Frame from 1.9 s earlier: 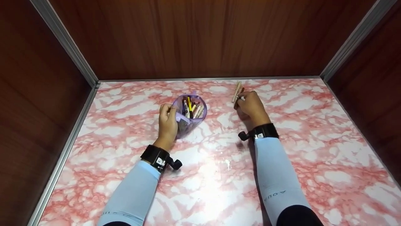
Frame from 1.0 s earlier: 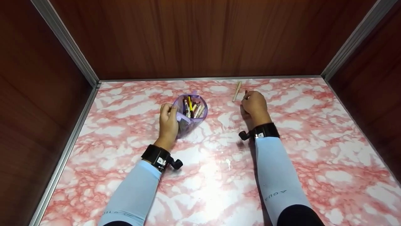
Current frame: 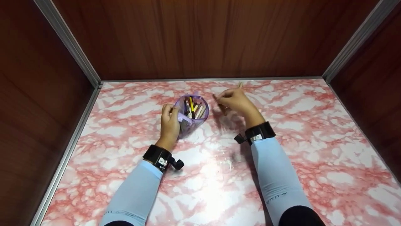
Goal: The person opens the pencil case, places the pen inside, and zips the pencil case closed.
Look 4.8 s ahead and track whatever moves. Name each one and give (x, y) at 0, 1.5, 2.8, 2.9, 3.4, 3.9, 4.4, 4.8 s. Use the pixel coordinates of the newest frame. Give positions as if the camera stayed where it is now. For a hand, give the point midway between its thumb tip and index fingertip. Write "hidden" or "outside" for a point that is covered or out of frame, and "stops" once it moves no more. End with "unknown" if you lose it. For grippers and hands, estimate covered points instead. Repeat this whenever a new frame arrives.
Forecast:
brown pen: (220, 104) (193, 109) stops
cream pen: (240, 87) (240, 87) (241, 95) (241, 95) (241, 99) (220, 109) (204, 111) (197, 111)
right hand: (220, 99) (218, 100) (245, 98) (244, 95) (241, 94) (223, 104) (206, 107) (203, 112)

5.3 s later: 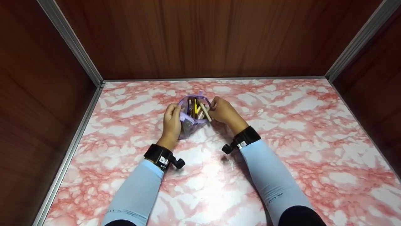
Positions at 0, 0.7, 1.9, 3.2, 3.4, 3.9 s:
purple mesh pencil case: (194, 116) (194, 115) (205, 107) stops
left hand: (184, 106) (183, 106) (201, 118) (195, 112) stops
right hand: (214, 109) (211, 101) (224, 89) (199, 114) (201, 109) (203, 104)

